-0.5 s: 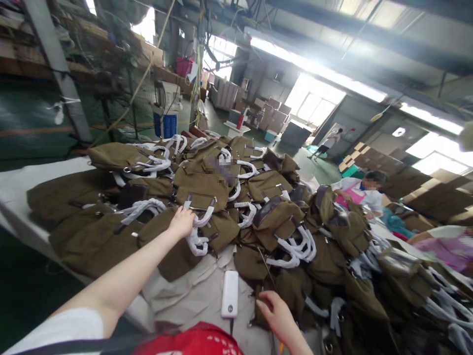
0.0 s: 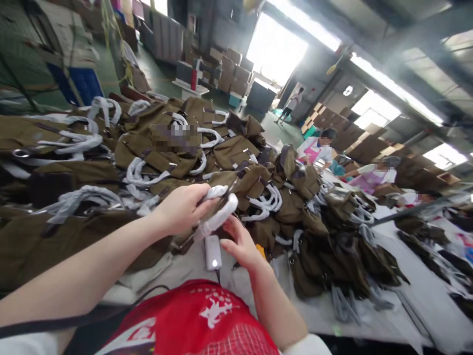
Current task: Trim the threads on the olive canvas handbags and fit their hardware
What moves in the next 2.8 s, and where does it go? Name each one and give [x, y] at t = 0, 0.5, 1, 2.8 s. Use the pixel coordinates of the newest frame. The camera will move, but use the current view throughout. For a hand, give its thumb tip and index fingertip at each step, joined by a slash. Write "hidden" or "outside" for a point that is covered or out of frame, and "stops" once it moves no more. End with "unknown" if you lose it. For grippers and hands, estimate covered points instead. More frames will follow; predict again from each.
olive canvas handbag: [188, 225] [216, 251] [180, 282] [169, 280]
left hand: [216, 199]/[202, 205] [225, 237]/[222, 224] [207, 227]/[203, 250] [204, 230]/[194, 247]
right hand: [219, 241]/[223, 217] [244, 232]/[231, 221] [255, 240]/[255, 234] [216, 259]/[215, 261]

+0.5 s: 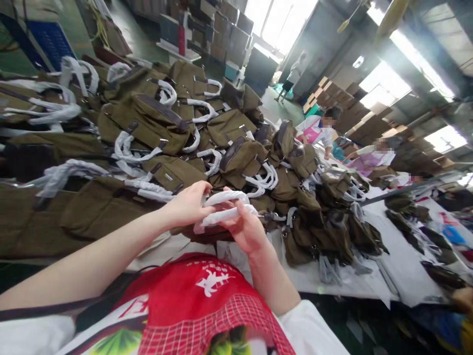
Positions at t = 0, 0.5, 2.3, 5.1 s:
olive canvas handbag: [211, 223] [177, 250] [166, 248] hidden
left hand: [218, 208]/[215, 197] [199, 199]/[196, 220] [197, 202]/[187, 218] unknown
right hand: [234, 201]/[222, 192] [248, 213]/[248, 208] [210, 230]/[210, 231] unknown

